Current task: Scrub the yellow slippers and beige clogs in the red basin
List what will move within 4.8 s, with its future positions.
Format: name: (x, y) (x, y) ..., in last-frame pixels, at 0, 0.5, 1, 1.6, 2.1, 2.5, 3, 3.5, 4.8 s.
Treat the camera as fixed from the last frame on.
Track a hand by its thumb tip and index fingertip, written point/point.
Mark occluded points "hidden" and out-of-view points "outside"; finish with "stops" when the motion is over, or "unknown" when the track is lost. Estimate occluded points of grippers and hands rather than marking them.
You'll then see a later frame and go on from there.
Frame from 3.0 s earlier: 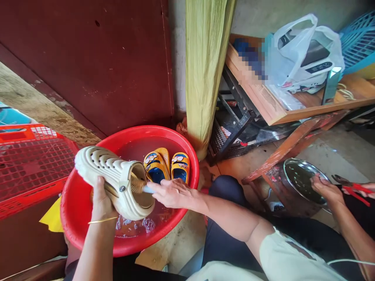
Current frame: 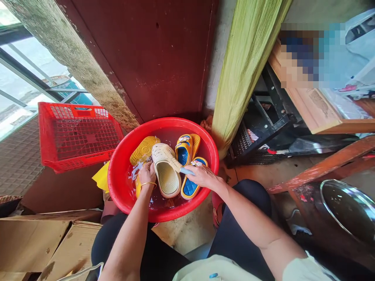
beige clog: (166, 169) (169, 168) (167, 171) (168, 171) (168, 173) (168, 178) (166, 180) hidden (156, 162)
scrub brush with blue handle: (176, 165) (177, 163) (174, 165) (173, 165) (172, 165) (173, 164) (177, 170) (177, 171) (178, 152)
yellow slipper with textured sole: (139, 184) (131, 177) stops
left hand: (153, 164)/(153, 164) (167, 166)/(158, 157) (159, 170)/(156, 160) (160, 172)/(156, 165) (159, 174)/(157, 168) (158, 175)/(158, 171) (160, 174)/(161, 171) unknown
right hand: (188, 176)/(183, 171) (189, 175)/(184, 172) (187, 176)/(182, 171) (186, 176)/(181, 171) (185, 176)/(182, 173) (186, 178)/(183, 175) (190, 181)/(186, 180) (190, 182)/(186, 178) (189, 168)/(183, 159)

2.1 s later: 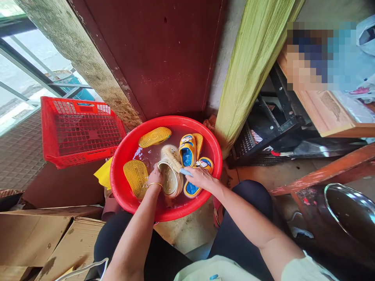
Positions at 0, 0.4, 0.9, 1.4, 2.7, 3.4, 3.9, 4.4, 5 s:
beige clog: (170, 172) (170, 177) (169, 178) hidden (160, 161) (147, 147) (148, 155) stops
scrub brush with blue handle: (175, 164) (176, 163) (180, 169) (180, 171) (182, 151) (191, 138) (197, 132) (195, 133) (182, 158)
yellow slipper with blue insole: (197, 178) (197, 178) (197, 178) (197, 178) (197, 178) (197, 178) (202, 172) (191, 168) (149, 158)
right hand: (188, 176)/(185, 173) (189, 177)/(186, 175) (193, 181)/(189, 179) (193, 182)/(188, 178) (192, 168)/(187, 159) (197, 157)/(195, 147) (200, 151)/(199, 141) (201, 149)/(201, 141) (198, 169)/(192, 163)

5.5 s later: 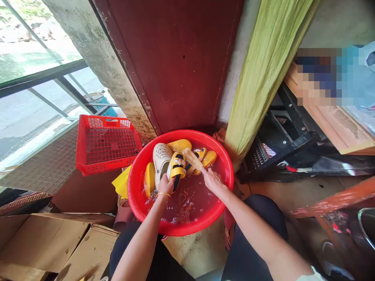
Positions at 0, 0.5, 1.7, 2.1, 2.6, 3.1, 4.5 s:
scrub brush with blue handle: (195, 162) (180, 170) (188, 164) (182, 177) (175, 186) (212, 154) (207, 157)
yellow slipper with blue insole: (176, 169) (174, 170) hidden (169, 164) (163, 161) (176, 162) (200, 165)
yellow slipper with blue insole: (197, 158) (197, 158) (197, 158) (197, 158) (197, 158) (197, 158) (202, 171)
right hand: (206, 177)/(201, 169) (197, 188)/(191, 177) (204, 186)/(198, 175) (197, 195)/(192, 186) (190, 209)/(182, 193) (221, 170)/(216, 163) (214, 171)/(210, 167)

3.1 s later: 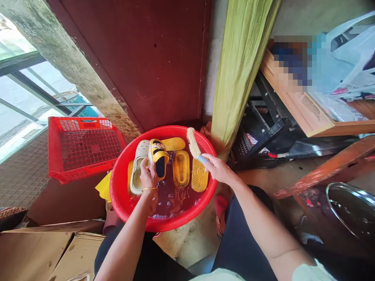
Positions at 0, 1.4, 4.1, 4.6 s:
scrub brush with blue handle: (195, 148) (192, 151) (184, 160) (173, 154)
yellow slipper with blue insole: (158, 159) (184, 160) stops
left hand: (154, 164)/(147, 160) (186, 179)/(182, 179) unknown
right hand: (204, 163)/(199, 157) (199, 165)/(196, 161) (200, 183)/(191, 173) (183, 172)/(179, 163)

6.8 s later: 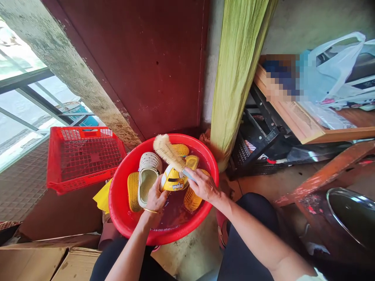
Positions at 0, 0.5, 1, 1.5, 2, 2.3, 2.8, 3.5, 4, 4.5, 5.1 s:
scrub brush with blue handle: (173, 157) (185, 152) (178, 176) (198, 146) (193, 147) (190, 150) (182, 160) (172, 160) (176, 163) (181, 154) (179, 161)
yellow slipper with blue insole: (175, 178) (154, 171) (141, 173) (170, 163) (168, 165) (168, 165) (168, 165) hidden hidden hidden hidden
yellow slipper with teal insole: (195, 194) (195, 194) (195, 194) (195, 194) (201, 184) (191, 187) (162, 187) (166, 186) (162, 182) (167, 185) (170, 182)
left hand: (169, 189)/(167, 176) (156, 175)/(154, 171) (135, 172)/(142, 169) (174, 169)/(167, 161) (202, 195)/(195, 177) (190, 188)/(190, 178) (169, 188)/(168, 175) (173, 188)/(171, 178) (154, 176)/(160, 174) (167, 182)/(169, 178) (167, 189)/(164, 173)
right hand: (190, 179)/(184, 168) (195, 180)/(189, 168) (200, 188)/(192, 181) (209, 168)/(205, 158) (205, 170)/(201, 160) (202, 172)/(197, 162) (194, 180)/(189, 172) (193, 180)/(187, 171) (189, 184)/(183, 175) (193, 175)/(188, 165) (198, 178)/(191, 170)

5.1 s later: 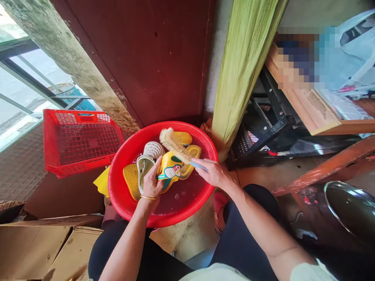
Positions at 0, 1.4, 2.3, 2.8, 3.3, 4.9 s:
scrub brush with blue handle: (178, 150) (196, 142) (170, 167) (181, 151) (167, 181) (167, 162)
yellow slipper with blue insole: (190, 160) (190, 161) (147, 168) (162, 176) (129, 168) (177, 172)
yellow slipper with teal insole: (169, 170) (172, 157) stops
yellow slipper with textured sole: (132, 180) (132, 180) (132, 180) (132, 180) (132, 180) (142, 182)
left hand: (166, 177)/(163, 162) (188, 169)/(183, 158) (140, 162)/(148, 159) (159, 164)/(166, 164) (138, 163)/(143, 160) (147, 177)/(135, 175)
right hand: (198, 168)/(191, 159) (204, 160)/(199, 152) (186, 185)/(178, 176) (192, 170)/(187, 162) (188, 196)/(179, 186) (184, 176)/(179, 167)

